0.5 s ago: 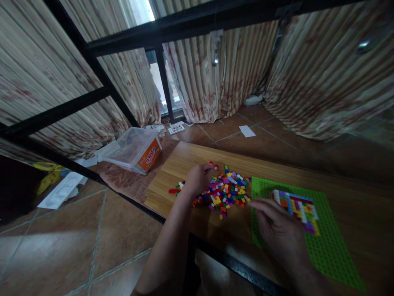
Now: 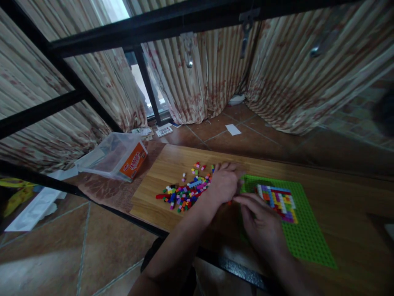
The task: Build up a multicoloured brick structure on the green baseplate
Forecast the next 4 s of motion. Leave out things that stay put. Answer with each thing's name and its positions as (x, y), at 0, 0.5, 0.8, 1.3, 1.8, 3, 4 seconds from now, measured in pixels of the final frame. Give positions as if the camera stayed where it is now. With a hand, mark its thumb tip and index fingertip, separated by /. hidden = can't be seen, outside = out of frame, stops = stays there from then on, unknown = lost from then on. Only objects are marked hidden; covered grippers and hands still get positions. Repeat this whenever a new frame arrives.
left hand: (241, 181)/(244, 174) (230, 181)/(230, 183) (219, 178)/(220, 181) (214, 169)/(211, 169) (214, 164)/(215, 167) (254, 201)/(255, 198) (253, 202)/(255, 199)
right hand: (244, 204)/(231, 201) (245, 206)/(233, 201) (246, 205)/(233, 202) (248, 204)/(235, 201) (256, 203)/(243, 199) (306, 210)/(298, 207) (291, 205)/(291, 205)

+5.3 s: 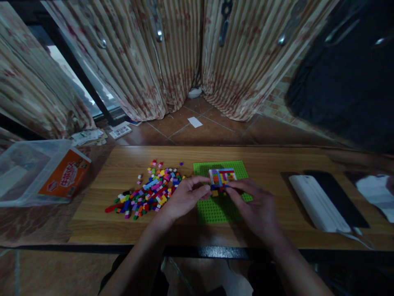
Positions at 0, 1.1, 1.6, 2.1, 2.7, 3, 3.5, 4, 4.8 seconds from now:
small purple brick: (224, 187) (238, 185) (237, 184) hidden hidden hidden hidden hidden hidden
left hand: (212, 189)/(213, 183) (208, 191)/(211, 185) (208, 190)/(211, 185) (203, 186)/(206, 181) (158, 174)/(164, 169) (170, 179)/(174, 172) (175, 175)/(178, 173) (216, 197)/(212, 199) (210, 187)/(206, 195)
right hand: (230, 189)/(226, 187) (240, 182)/(239, 186) (237, 179)/(237, 185) (236, 180)/(234, 186) (242, 178)/(241, 184) (240, 179)/(241, 184) (246, 174)/(244, 180) (215, 201)/(209, 193) (244, 189)/(240, 185)

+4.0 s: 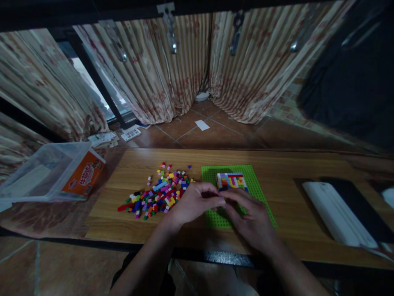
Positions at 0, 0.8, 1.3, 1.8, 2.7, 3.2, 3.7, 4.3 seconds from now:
left hand: (225, 201)/(221, 203) (219, 190)/(215, 199) (219, 193)/(217, 197) (219, 194)/(218, 197) (207, 182)/(206, 186) (178, 186)/(187, 182) (179, 187)/(185, 186) (179, 186)/(183, 185)
right hand: (225, 205)/(219, 196) (254, 194)/(250, 190) (245, 194)/(243, 191) (242, 193)/(244, 190) (255, 187)/(258, 185) (252, 186)/(253, 184) (248, 187)/(249, 185) (248, 187)/(249, 185)

